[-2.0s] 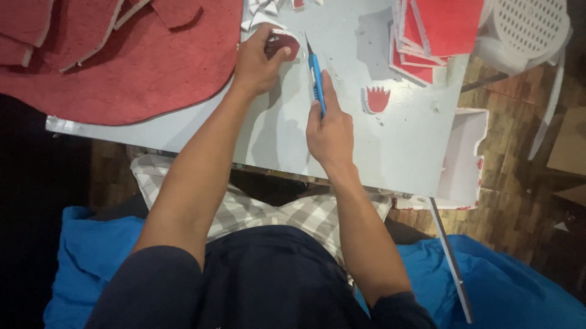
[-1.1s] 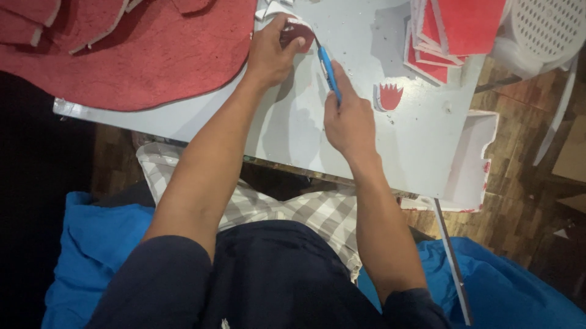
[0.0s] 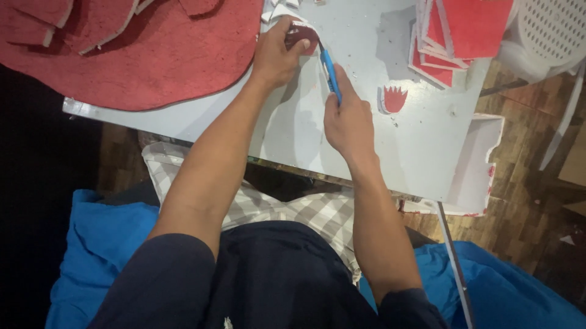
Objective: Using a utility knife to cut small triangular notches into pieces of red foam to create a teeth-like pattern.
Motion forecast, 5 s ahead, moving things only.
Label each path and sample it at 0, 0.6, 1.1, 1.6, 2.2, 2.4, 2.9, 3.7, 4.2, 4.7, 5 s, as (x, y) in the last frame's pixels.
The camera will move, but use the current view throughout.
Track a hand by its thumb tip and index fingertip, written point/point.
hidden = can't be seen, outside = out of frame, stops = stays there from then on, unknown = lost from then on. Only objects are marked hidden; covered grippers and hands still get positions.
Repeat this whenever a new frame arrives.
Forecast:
blue utility knife: (330, 70) (326, 69) (325, 69) (321, 70) (345, 68) (356, 69) (362, 67) (361, 69) (357, 69) (353, 70) (362, 69)
toothed red foam piece: (303, 38) (301, 35) (302, 36) (301, 35) (303, 28) (305, 30) (309, 20) (331, 88) (328, 93) (326, 93) (334, 83)
left hand: (306, 39)/(304, 32) (305, 39)/(303, 32) (306, 40)/(303, 29) (303, 40)/(303, 29) (308, 33)/(300, 11) (308, 30)/(302, 6) (303, 27)/outside (327, 89)/(329, 65) (329, 78)/(330, 77) (323, 64)/(322, 72) (331, 95)/(328, 85)
right hand: (338, 96)/(336, 65) (333, 91)/(333, 63) (330, 92)/(330, 63) (324, 91)/(325, 66) (340, 94)/(351, 74) (348, 92)/(359, 78) (353, 93)/(364, 78) (344, 88)/(358, 79) (342, 90)/(357, 79) (339, 92)/(349, 83) (347, 88)/(352, 84)

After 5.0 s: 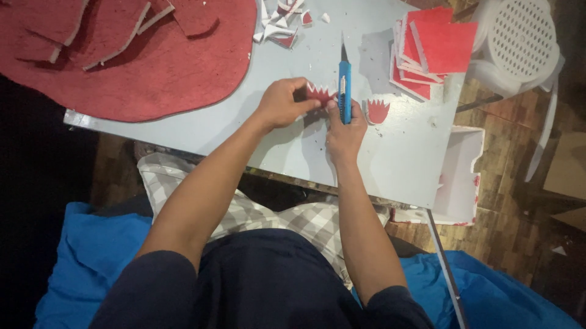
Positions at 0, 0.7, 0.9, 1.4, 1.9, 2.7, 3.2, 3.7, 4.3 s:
blue utility knife: (345, 83) (319, 99) (314, 95) (310, 97) (329, 91) (339, 102) (334, 104) (315, 108) (310, 108)
toothed red foam piece: (320, 96) (305, 66) (306, 67) (306, 68) (305, 65) (294, 62) (293, 70) stops
left hand: (317, 107)/(314, 97) (304, 72)/(297, 71) (304, 72)/(297, 74) (304, 72)/(298, 76) (303, 65)/(293, 74) (289, 52)/(298, 39) (296, 71)/(297, 57) (284, 82)/(303, 75) (288, 84)/(303, 74)
right hand: (332, 100)/(337, 96) (317, 124)/(328, 97) (313, 123)/(324, 94) (310, 124)/(319, 94) (329, 120)/(339, 88) (334, 121)/(347, 103) (332, 125)/(343, 107) (315, 132)/(321, 108) (313, 132)/(317, 108)

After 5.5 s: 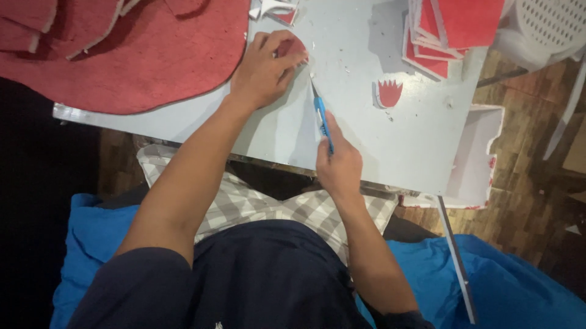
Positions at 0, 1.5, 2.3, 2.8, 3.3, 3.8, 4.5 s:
blue utility knife: (321, 116) (364, 80) (359, 81) (352, 79) (314, 95) stops
toothed red foam piece: (293, 49) (313, 18) (297, 62) (294, 63) stops
left hand: (290, 66)/(305, 59) (310, 26)/outside (293, 60)/(301, 46) (290, 74)/(298, 62) (294, 73)/(300, 65) stops
right hand: (326, 140)/(328, 112) (358, 101)/(367, 84) (357, 104)/(363, 87) (346, 107)/(360, 81) (315, 123)/(320, 98) stops

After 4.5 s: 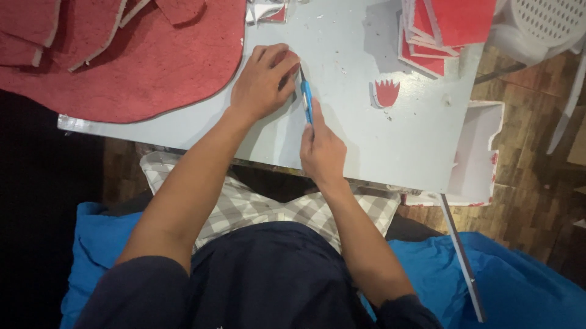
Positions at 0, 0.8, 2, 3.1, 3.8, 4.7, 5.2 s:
blue utility knife: (307, 100) (307, 95) (330, 54) (330, 54) (331, 79) (312, 94) (310, 87)
toothed red foam piece: (288, 62) (289, 62) (292, 67) (280, 56) (279, 47) (287, 57) (286, 58)
left hand: (291, 76)/(296, 66) (291, 75)/(297, 62) (294, 82)/(296, 56) (288, 59)/(278, 48) (282, 56)/(275, 33) (284, 64)/(285, 49) (284, 64)/(284, 48)
right hand: (310, 128)/(315, 100) (311, 121)/(315, 95) (326, 93)/(318, 72) (310, 71)/(313, 84) (328, 103)/(344, 78) (316, 118)/(321, 90) (314, 111)/(318, 83)

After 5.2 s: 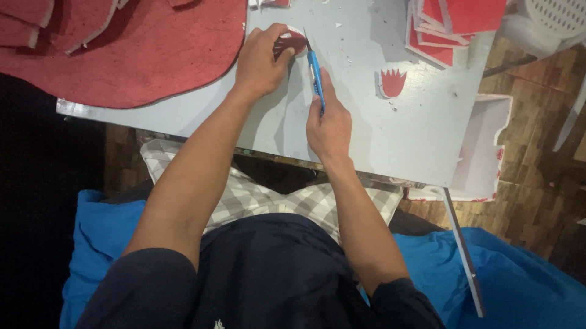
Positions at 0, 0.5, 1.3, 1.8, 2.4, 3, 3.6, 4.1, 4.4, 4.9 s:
blue utility knife: (316, 73) (314, 72) (312, 79) (310, 76) (308, 89) (308, 74) (303, 72) (346, 64) (361, 61) (369, 64)
toothed red foam piece: (291, 43) (291, 42) (290, 42) (289, 40) (288, 37) (289, 40) (286, 35) (285, 32) (319, 55) (346, 4)
left hand: (290, 49)/(290, 33) (289, 50)/(289, 33) (289, 49)/(286, 34) (288, 49)/(287, 35) (291, 46)/(282, 34) (290, 46)/(282, 39) (291, 42)/(281, 36) (290, 36)/(281, 32) (323, 52)/(314, 53) (346, 5)/(341, 6)
right hand: (320, 99)/(324, 69) (317, 97)/(322, 68) (315, 101)/(323, 77) (313, 99)/(319, 74) (311, 111)/(319, 89) (311, 95)/(318, 72) (306, 94)/(314, 70) (339, 93)/(356, 66) (353, 90)/(370, 67) (360, 92)/(377, 70)

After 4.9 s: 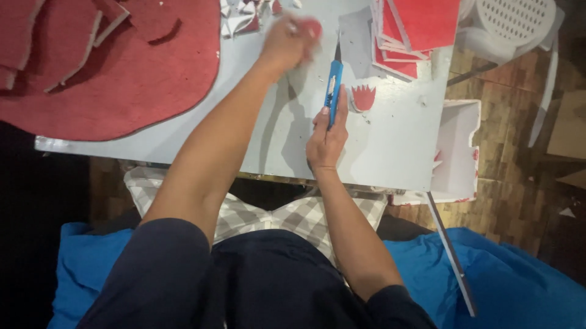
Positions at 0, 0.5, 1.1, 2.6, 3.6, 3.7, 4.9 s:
blue utility knife: (333, 84) (345, 87) (330, 82) (328, 86) (333, 85) (334, 85) (271, 83)
toothed red foam piece: (309, 31) (359, 91) (362, 99) stops
plain red foam wedge: (157, 21) (157, 21) (149, 14) (282, 83) (311, 91) (309, 89) (284, 55)
left hand: (310, 30)/(306, 31) (357, 86)/(346, 92) (188, 31)/(168, 9) (272, 77)/(267, 53) (301, 109)/(296, 93) (303, 104)/(298, 96) (273, 73)/(267, 66)
right hand: (329, 110)/(343, 88) (334, 112)/(355, 93) (326, 107)/(334, 92) (321, 105)/(334, 92) (327, 102)/(331, 100) (327, 103)/(330, 100) (282, 126)/(274, 88)

